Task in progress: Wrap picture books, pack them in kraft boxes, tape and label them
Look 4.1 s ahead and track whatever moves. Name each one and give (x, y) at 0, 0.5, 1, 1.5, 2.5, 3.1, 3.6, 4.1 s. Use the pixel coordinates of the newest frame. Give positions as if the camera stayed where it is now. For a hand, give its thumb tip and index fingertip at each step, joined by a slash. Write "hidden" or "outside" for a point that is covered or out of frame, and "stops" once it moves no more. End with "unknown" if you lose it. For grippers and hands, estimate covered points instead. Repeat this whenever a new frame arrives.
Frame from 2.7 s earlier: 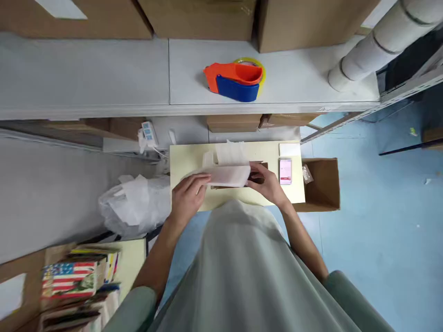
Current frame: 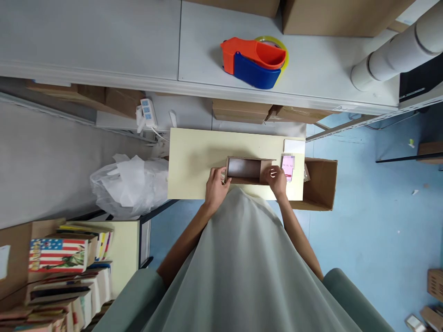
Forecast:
small kraft cardboard box: (247, 171) (249, 171) (243, 171) (240, 170) (239, 171) stops
left hand: (228, 178)/(227, 169) (229, 178)/(230, 174) (240, 184)/(235, 173) (231, 170)/(220, 152) (230, 172)/(225, 167) (224, 167)/(219, 168) (227, 171)/(221, 167) (224, 169)/(220, 167)
right hand: (266, 171)/(266, 170) (265, 175)/(267, 169) (258, 180)/(261, 169) (257, 173)/(264, 159) (245, 172)/(255, 167) (255, 171)/(256, 170) stops

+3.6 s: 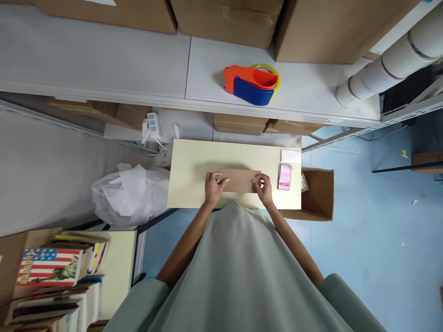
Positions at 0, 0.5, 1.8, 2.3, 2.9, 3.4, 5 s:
small kraft cardboard box: (238, 181) (237, 182) (223, 180) (223, 180) (223, 180) (220, 178) (235, 180)
orange and blue tape dispenser: (252, 84) (252, 84) (230, 154) (227, 181) (233, 198) (226, 182) (219, 184)
left hand: (226, 179)/(221, 176) (223, 177)/(220, 176) (181, 169)/(179, 157) (194, 182)/(197, 184) (198, 185)/(206, 189) (204, 174)/(208, 182) (231, 188)/(229, 174)
right hand: (254, 180)/(256, 178) (254, 180)/(255, 180) (224, 167)/(233, 157) (222, 193)/(229, 183) (222, 202)/(244, 204) (217, 185)/(238, 186) (210, 188)/(230, 185)

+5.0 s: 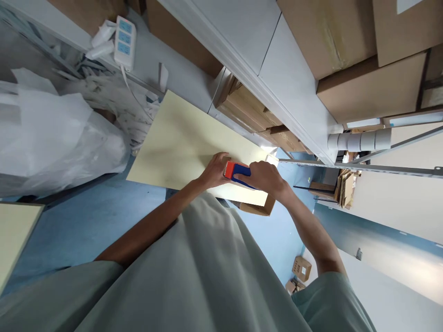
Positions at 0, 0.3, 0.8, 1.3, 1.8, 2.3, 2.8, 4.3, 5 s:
small kraft cardboard box: (235, 172) (235, 171) (231, 174) (231, 175) (233, 174) (234, 175) (233, 174) (217, 158) (214, 157)
orange and blue tape dispenser: (239, 174) (242, 176) (246, 180) (242, 178) (261, 182) (268, 182) (261, 180) (242, 179) (247, 192)
left hand: (233, 178)/(234, 165) (227, 177)/(231, 166) (224, 179)/(228, 167) (229, 184)/(227, 166) (230, 183)/(224, 164) (230, 182)/(223, 164) (232, 184)/(224, 164) (195, 171)/(191, 155) (238, 163)/(240, 149)
right hand: (234, 176)/(250, 178) (237, 179)/(252, 181) (242, 182)/(250, 182) (240, 180)/(243, 178) (260, 183)/(261, 182) (267, 184)/(269, 181) (261, 182)/(260, 182) (241, 181)/(239, 182) (241, 200)/(246, 193)

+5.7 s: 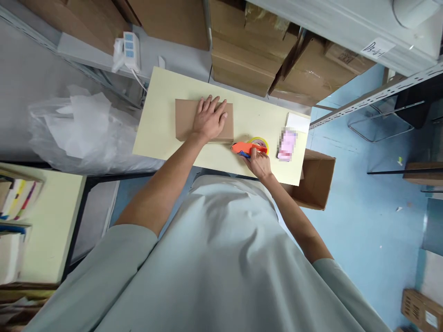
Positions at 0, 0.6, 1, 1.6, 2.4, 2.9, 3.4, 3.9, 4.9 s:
small kraft cardboard box: (203, 121) (204, 122) (198, 121) (201, 123) (205, 134) (205, 129) (205, 127) (215, 115) (212, 112)
orange and blue tape dispenser: (251, 148) (247, 152) (221, 161) (250, 145) (229, 155) (234, 148) (247, 131) (232, 157) (253, 131)
left hand: (228, 114)/(227, 100) (229, 121)/(234, 112) (224, 133)/(229, 136) (223, 134)/(226, 137) (217, 113)/(209, 108) (228, 124)/(225, 118) (229, 124)/(224, 115) (235, 138)/(239, 131) (234, 136)/(237, 126)
right hand: (243, 155)/(250, 151) (239, 158)/(247, 154) (217, 168)/(220, 163) (246, 148)/(247, 146) (234, 159)/(227, 157) (236, 153)/(232, 153) (248, 136)/(247, 135) (232, 161)/(229, 162) (252, 136)/(250, 136)

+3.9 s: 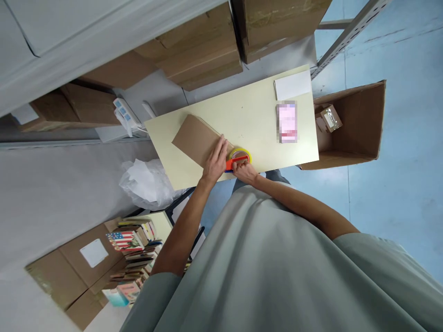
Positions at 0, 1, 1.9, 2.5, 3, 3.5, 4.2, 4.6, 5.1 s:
small kraft cardboard box: (199, 142) (196, 140) (202, 160) (198, 171) (198, 171) (211, 161) (232, 154) stops
orange and blue tape dispenser: (237, 161) (244, 127) (240, 142) outside outside stops
left hand: (226, 153)/(228, 140) (225, 149)/(224, 136) (232, 167)/(235, 155) unknown
right hand: (238, 167)/(237, 166) (244, 135)/(244, 132) (233, 151)/(236, 147) outside (161, 49)/(170, 8) (241, 154)/(235, 158) (266, 142)/(260, 145) (254, 145)/(259, 142) (255, 145)/(261, 142)

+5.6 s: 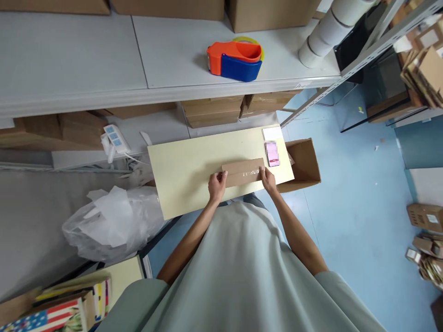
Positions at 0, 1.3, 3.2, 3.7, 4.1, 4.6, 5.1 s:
small kraft cardboard box: (243, 172) (242, 157) stops
left hand: (225, 171)/(223, 175) (252, 143)/(245, 139) unknown
right hand: (262, 166)/(259, 174) (278, 140)/(275, 139) (274, 138)/(272, 130) (267, 137)/(265, 133) (269, 135)/(264, 138) (271, 132)/(270, 136) (269, 135)/(268, 138)

